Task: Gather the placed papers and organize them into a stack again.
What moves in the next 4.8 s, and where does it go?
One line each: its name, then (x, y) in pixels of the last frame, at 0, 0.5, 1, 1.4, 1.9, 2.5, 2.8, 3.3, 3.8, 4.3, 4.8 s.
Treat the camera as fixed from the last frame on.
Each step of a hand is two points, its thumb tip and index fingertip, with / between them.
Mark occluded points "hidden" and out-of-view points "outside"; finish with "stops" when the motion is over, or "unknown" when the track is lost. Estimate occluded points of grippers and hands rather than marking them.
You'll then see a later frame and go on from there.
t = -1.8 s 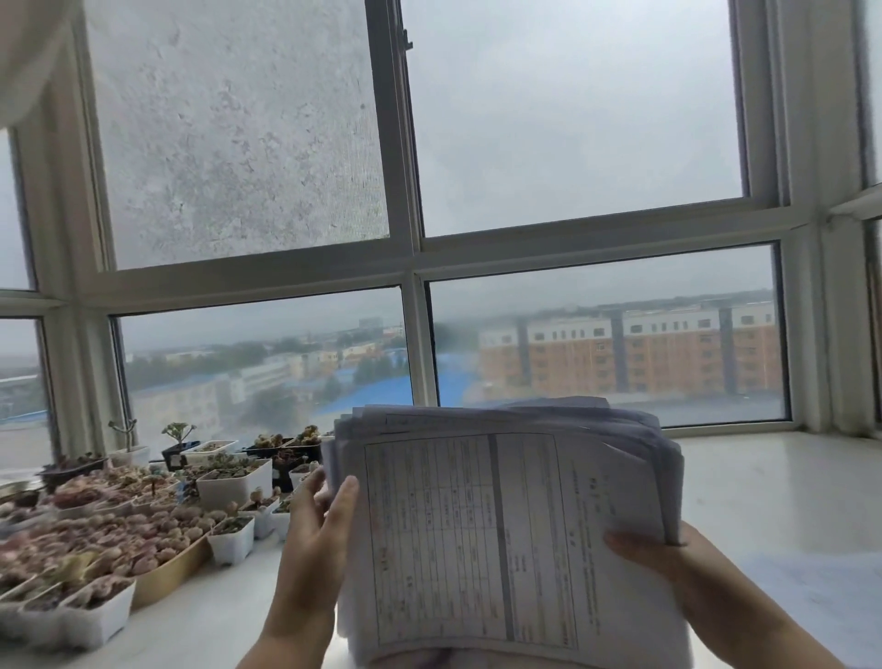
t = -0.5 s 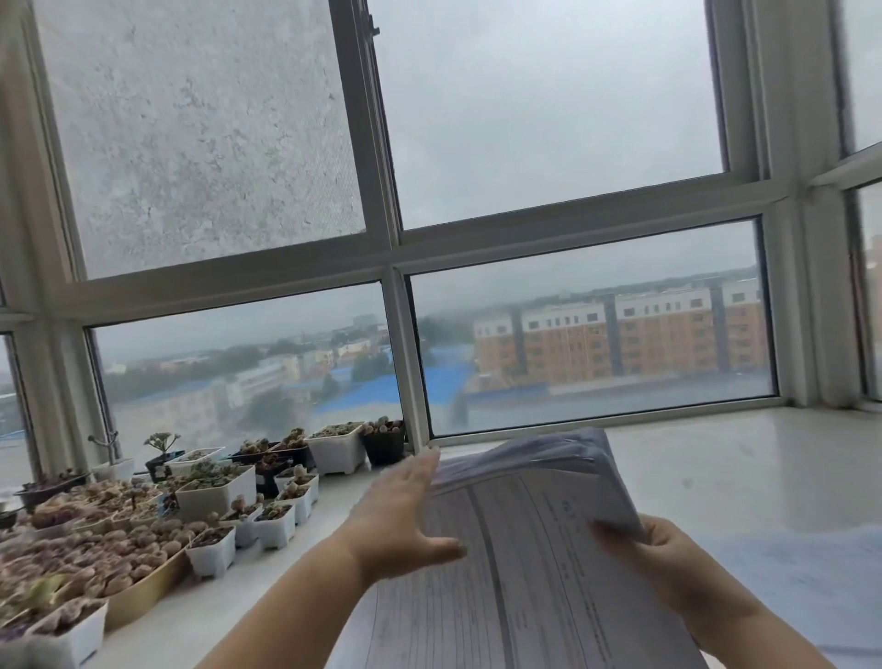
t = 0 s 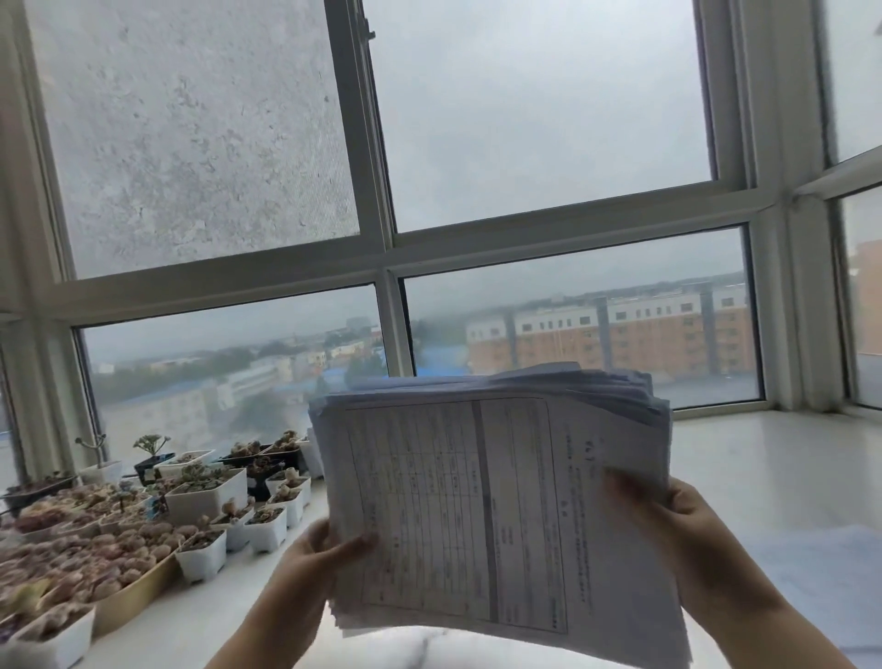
thick stack of printed forms: (496, 510) (485, 540) (489, 557) (474, 569) (466, 528) (461, 510) (466, 543) (465, 546) (475, 567) (480, 557) (483, 562)
left hand: (386, 561)/(375, 519) (375, 572)/(364, 518) (383, 537)/(362, 516) (354, 541)/(348, 520) (381, 573)/(375, 562) (365, 536)/(359, 522) (373, 561)/(349, 539) (356, 549)/(342, 522) (296, 428)/(297, 447) (324, 421)/(300, 427) (293, 426)/(285, 431)
right hand: (601, 491)/(584, 496) (588, 535)/(570, 507) (580, 510)/(574, 487) (568, 529)/(561, 526) (563, 545)/(556, 530) (560, 512)/(556, 495) (561, 551)/(555, 529) (580, 584)/(553, 540) (591, 595)/(543, 529) (585, 593)/(543, 546) (584, 582)/(545, 538)

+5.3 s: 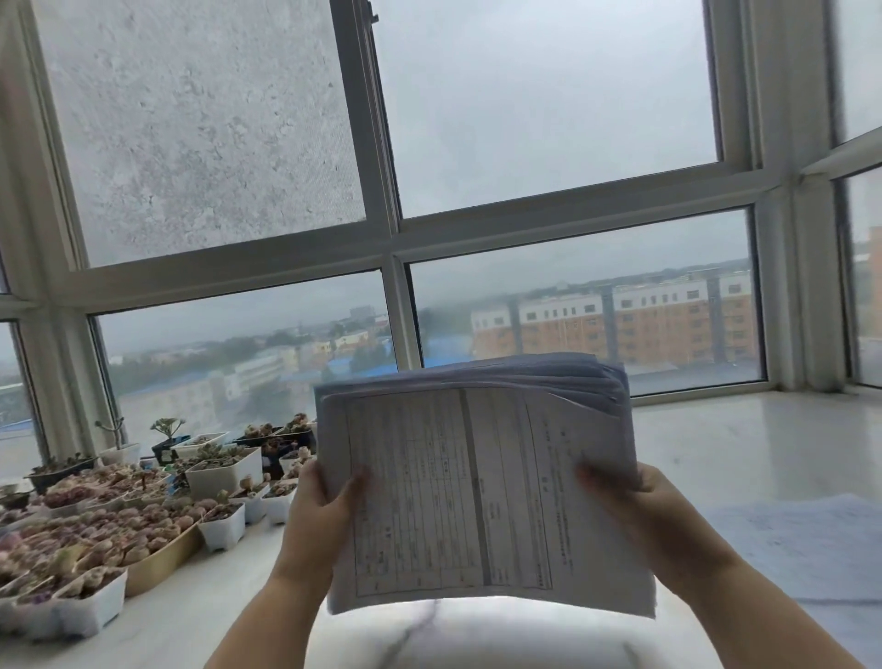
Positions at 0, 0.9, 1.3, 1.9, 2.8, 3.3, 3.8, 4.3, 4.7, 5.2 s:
thick stack of printed forms: (480, 488) (491, 499) (482, 496) (503, 503) (511, 509) (509, 507) (511, 507) (506, 503) (505, 504) (502, 510)
left hand: (376, 469)/(352, 458) (378, 511)/(373, 494) (371, 499)/(362, 490) (506, 426)/(470, 334) (564, 407)/(548, 364) (540, 396)/(542, 401) (551, 377)/(543, 390) (550, 385)/(555, 390) (572, 393)/(575, 396) (566, 418)/(555, 345)
right hand: (573, 490)/(558, 488) (590, 497)/(571, 474) (580, 486)/(566, 470) (585, 493)/(557, 481) (585, 481)/(554, 479) (583, 483)/(552, 481) (586, 481)/(554, 484) (584, 475)/(554, 482) (585, 475)/(554, 479) (587, 465)/(560, 490)

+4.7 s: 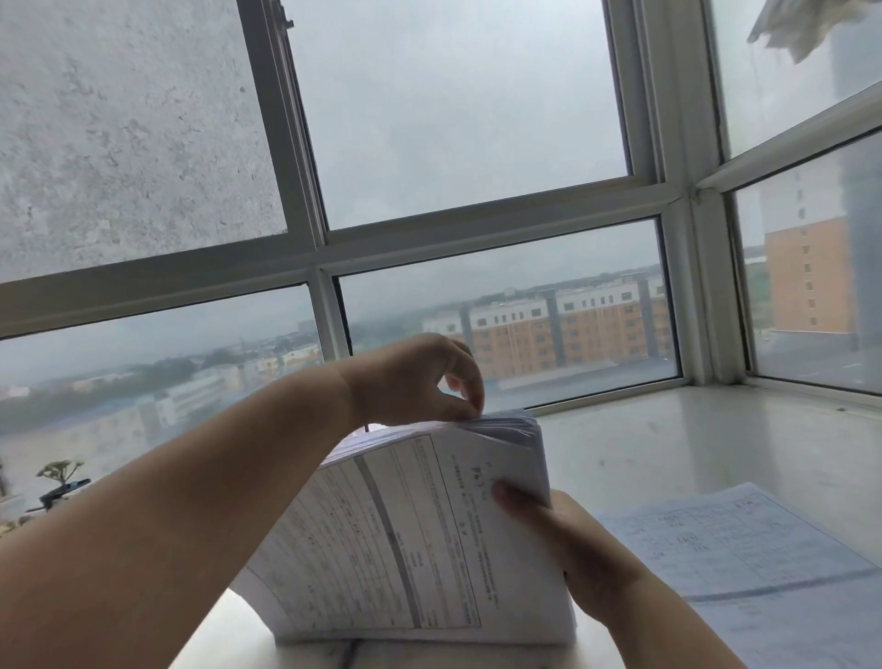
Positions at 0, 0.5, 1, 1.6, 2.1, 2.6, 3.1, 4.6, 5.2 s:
thick stack of printed forms: (413, 538) (412, 543) (404, 543) (405, 521) (397, 544) (397, 547) (400, 544) (408, 565) (398, 559)
left hand: (479, 413)/(482, 415) (465, 442)/(460, 363) (262, 502)/(252, 487) (279, 540)/(270, 532) (270, 557)/(266, 555) (230, 427)/(234, 457) (208, 443)/(204, 442) (470, 460)/(474, 359) (430, 476)/(405, 363)
right hand: (493, 499)/(471, 501) (494, 489)/(477, 512) (496, 500)/(476, 515) (472, 525)/(475, 501) (486, 577)/(478, 528) (488, 560)/(466, 516) (491, 565)/(467, 524) (491, 525)/(468, 509) (494, 531)/(469, 520)

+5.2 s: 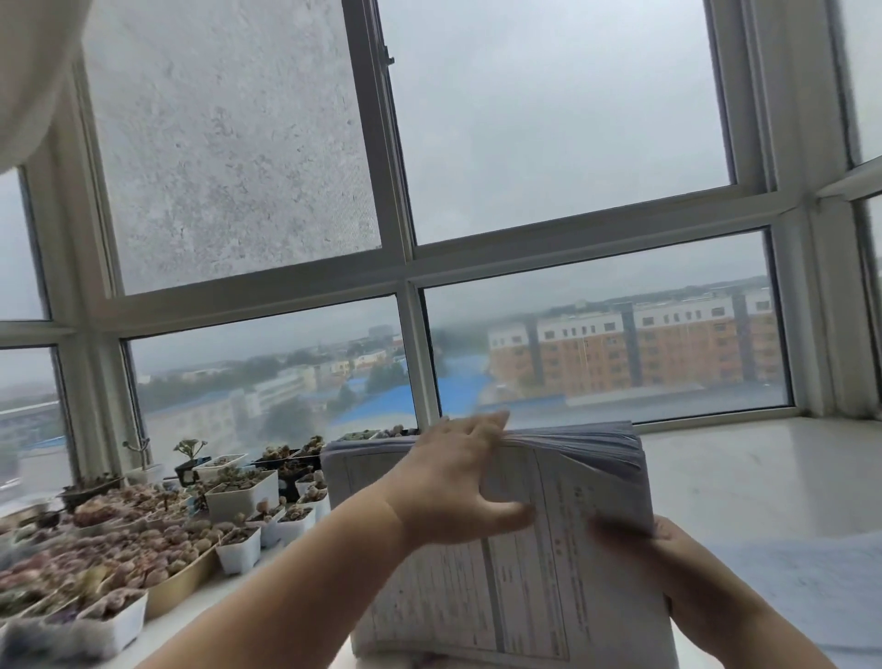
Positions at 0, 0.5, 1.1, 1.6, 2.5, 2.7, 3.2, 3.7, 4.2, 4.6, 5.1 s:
thick stack of printed forms: (499, 555) (506, 551) (501, 552) (495, 517) (488, 550) (480, 548) (475, 545) (476, 551) (477, 559) stops
left hand: (531, 481)/(507, 374) (389, 476)/(388, 393) (373, 488)/(371, 399) (377, 491)/(363, 491) (367, 542)/(352, 521) (361, 551)/(349, 535) (359, 538)/(345, 518) (348, 500)/(342, 495) (311, 457)/(318, 459) (318, 453)/(333, 454) (332, 474)/(340, 438)
right hand: (594, 541)/(563, 528) (597, 557)/(562, 539) (611, 564)/(559, 526) (589, 502)/(573, 504) (578, 530)/(571, 507) (571, 550)/(565, 530) (579, 535)/(566, 495) (565, 525)/(562, 510) (573, 558)/(551, 512) (574, 551)/(552, 519) (576, 551)/(553, 524)

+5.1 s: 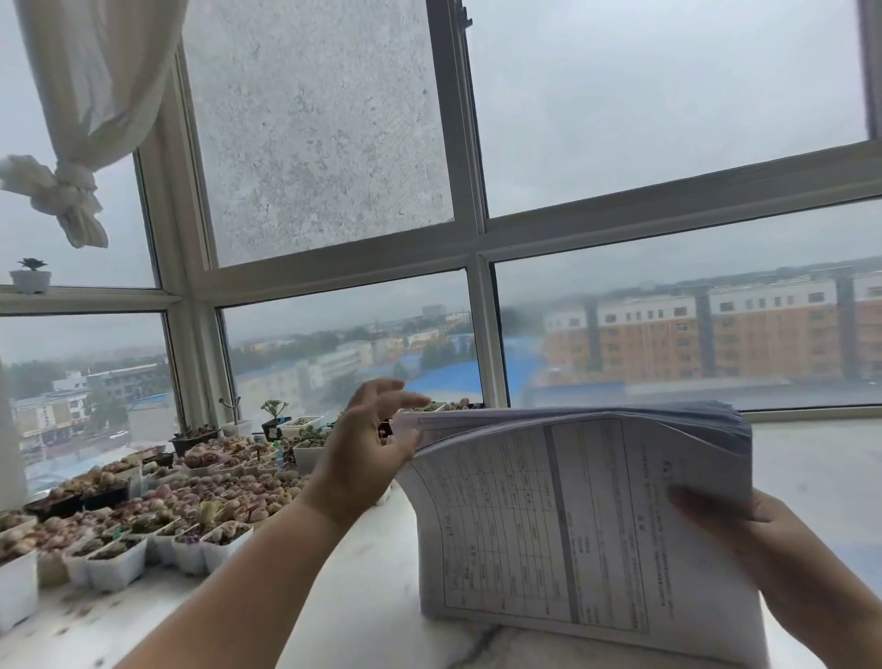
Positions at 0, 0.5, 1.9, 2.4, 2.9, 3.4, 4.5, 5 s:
thick stack of printed forms: (582, 527) (581, 532) (574, 526) (577, 526) (568, 518) (551, 523) (563, 483) (547, 407)
left hand: (424, 434)/(433, 400) (418, 431)/(425, 431) (444, 562)/(453, 539) (449, 546)/(442, 526) (445, 541)/(431, 518) (437, 525)/(427, 497) (430, 510)/(419, 505) (549, 491)/(537, 470)
right hand: (696, 528)/(652, 502) (678, 517)/(651, 503) (677, 504)/(657, 502) (656, 511)/(657, 505) (684, 531)/(652, 512) (682, 518)/(644, 492) (654, 509)/(646, 508) (687, 471)/(645, 450)

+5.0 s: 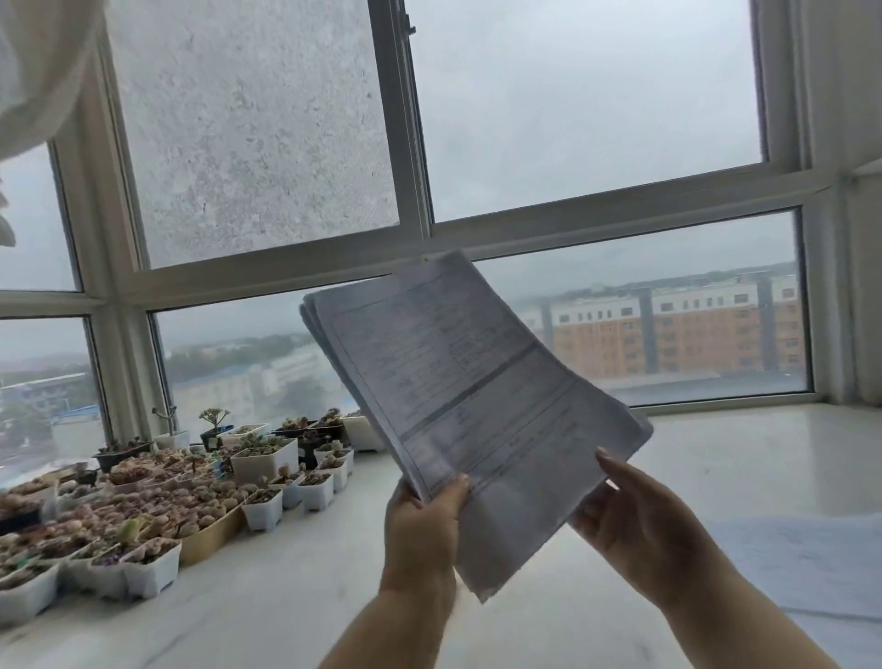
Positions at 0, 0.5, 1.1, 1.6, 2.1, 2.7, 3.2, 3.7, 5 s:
thick stack of printed forms: (469, 407) (488, 513) (483, 535) (463, 490) (456, 523) (470, 516) (473, 508) (457, 511) (479, 514)
left hand: (471, 486)/(460, 466) (398, 449)/(425, 454) (358, 490)/(369, 457) (370, 489)/(362, 472) (351, 516)/(341, 504) (367, 513)/(366, 512) (379, 561)/(355, 519) (371, 572)/(329, 522) (542, 429)/(528, 410)
right hand: (581, 460)/(557, 443) (572, 488)/(616, 404) (604, 527)/(572, 498) (572, 475)/(560, 449) (568, 496)/(563, 465) (583, 485)/(570, 470) (572, 512)/(564, 482) (557, 531)/(546, 515) (559, 526)/(540, 513)

